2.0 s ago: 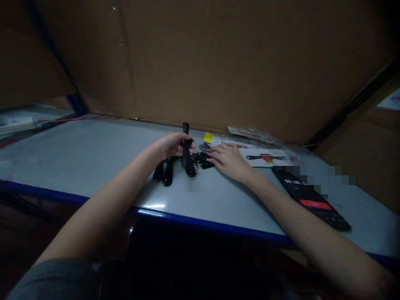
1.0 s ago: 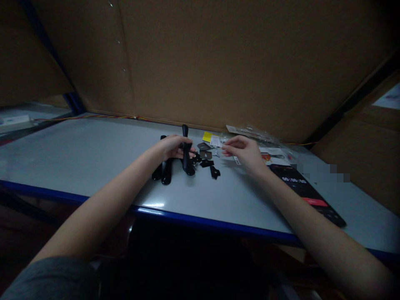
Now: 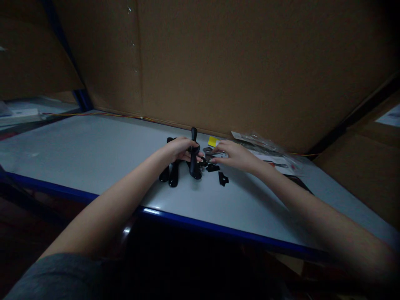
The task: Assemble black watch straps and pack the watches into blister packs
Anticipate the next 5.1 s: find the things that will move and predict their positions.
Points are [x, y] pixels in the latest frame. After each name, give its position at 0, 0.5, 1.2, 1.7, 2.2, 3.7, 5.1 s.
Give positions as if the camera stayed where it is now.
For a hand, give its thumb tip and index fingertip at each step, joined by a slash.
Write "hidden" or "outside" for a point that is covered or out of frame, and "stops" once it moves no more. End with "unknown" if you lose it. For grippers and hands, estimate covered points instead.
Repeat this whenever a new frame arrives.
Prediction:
black two-handled spokeshave body: [194, 154] [195, 155] [194, 155] [195, 155] [195, 156] [209, 164] [208, 169]
small black cap plate: [223, 178] [223, 178] [223, 178] [223, 178] [223, 178] [223, 178] [222, 161]
left hand: [200, 148]/[202, 148] [200, 148]/[203, 147] [202, 148]/[203, 148] [201, 149]/[202, 148] [203, 149]/[203, 149] [216, 162]/[218, 156] [213, 154]/[217, 161]
right hand: [213, 160]/[213, 156] [218, 159]/[203, 155] [210, 157]/[211, 155] [215, 156]/[214, 159] unknown

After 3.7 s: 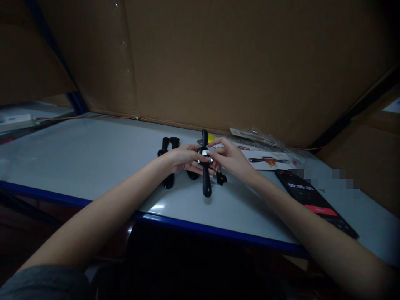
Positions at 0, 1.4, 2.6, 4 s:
small black cap plate: [221, 178] [219, 159] hidden hidden
small silver thumb screw: hidden hidden [219, 157] [210, 159]
left hand: [213, 161]/[215, 155] [210, 153]/[215, 160] [215, 162]/[212, 161] [216, 171]/[217, 164]
right hand: [207, 153]/[209, 148] [219, 159]/[218, 151] [219, 158]/[219, 157] [211, 160]/[209, 162]

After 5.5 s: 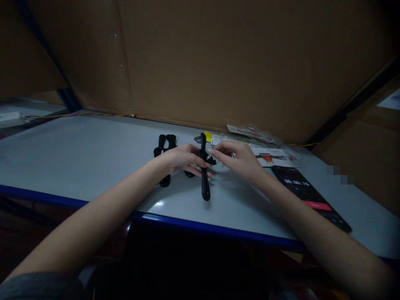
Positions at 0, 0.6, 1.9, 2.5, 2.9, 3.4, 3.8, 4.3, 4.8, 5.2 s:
black two-handled spokeshave body: [204, 165] [204, 168] [200, 177] [202, 173] [202, 174] [203, 171] stops
small silver thumb screw: [209, 152] hidden [207, 172] [208, 167] [209, 166] stops
left hand: [212, 168]/[211, 160] [212, 172]/[213, 164] [209, 180]/[217, 175] [208, 176]/[216, 169] [208, 178]/[213, 170] [208, 175]/[214, 166] stops
right hand: [210, 154]/[213, 159] [206, 161]/[214, 164] [215, 173]/[209, 176] [210, 169]/[206, 165] [206, 169]/[215, 172] [213, 162]/[214, 162] [207, 166]/[215, 168] [211, 167]/[210, 161] [211, 162]/[213, 160] [206, 163]/[213, 168]

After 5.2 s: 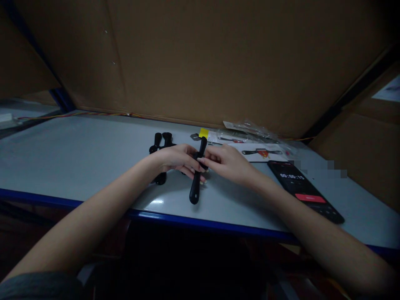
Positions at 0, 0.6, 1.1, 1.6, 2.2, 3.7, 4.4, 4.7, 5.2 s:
black two-handled spokeshave body: [199, 167] [199, 167] [199, 167] [199, 167] [200, 165] [199, 165] [201, 163] [194, 142] [193, 149]
left hand: [205, 173]/[208, 163] [204, 172]/[207, 161] [206, 171]/[207, 161] [205, 171]/[207, 161] [205, 169]/[209, 155] [205, 170]/[208, 158] [206, 166]/[208, 155] [196, 142]/[192, 133] [197, 144]/[194, 140]
right hand: [202, 161]/[209, 165] [204, 162]/[210, 163] [207, 164]/[205, 159] [206, 159]/[209, 159] [206, 158]/[209, 159] [202, 159]/[209, 165] [204, 152]/[211, 154] [200, 160]/[199, 163] [231, 134]/[232, 136]

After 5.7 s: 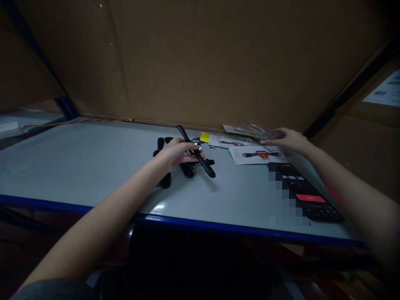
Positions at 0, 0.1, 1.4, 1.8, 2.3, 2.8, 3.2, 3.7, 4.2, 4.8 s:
black two-handled spokeshave body: [196, 152] [196, 151] [203, 154] [205, 159] [211, 185] [211, 167] [209, 141] [213, 147] [193, 149] [195, 159]
clear plastic blister shell: [266, 127] [267, 126] [203, 147] [226, 119] [205, 190] [211, 178] [214, 138] [216, 144] [196, 146] [192, 167]
left hand: [200, 148]/[196, 142] [200, 148]/[195, 141] [203, 138]/[208, 144] [193, 125]/[210, 150] [218, 161]/[223, 177] [214, 168]/[216, 157] [207, 143]/[208, 134] [198, 133]/[183, 114] [201, 144]/[200, 144] [209, 157]/[208, 159]

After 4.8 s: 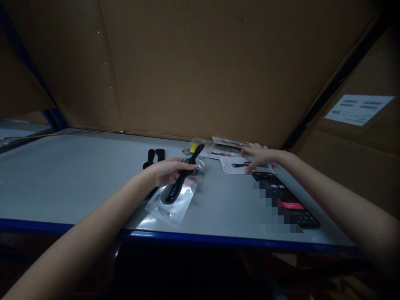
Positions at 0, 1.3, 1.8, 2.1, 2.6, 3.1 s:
black two-handled spokeshave body: [185, 171] hidden [154, 150] [154, 149] [159, 151] [159, 149]
clear plastic blister shell: [181, 180] hidden [154, 145] [152, 145] [158, 147] [158, 145]
yellow and white backing card: [248, 165] [241, 160] [244, 161] [240, 164] [219, 171] [220, 165]
right hand: [246, 171]/[242, 157] [229, 166]/[210, 155] [230, 164]/[211, 152] [225, 167]/[206, 155] [197, 173]/[192, 150] [258, 163]/[254, 152]

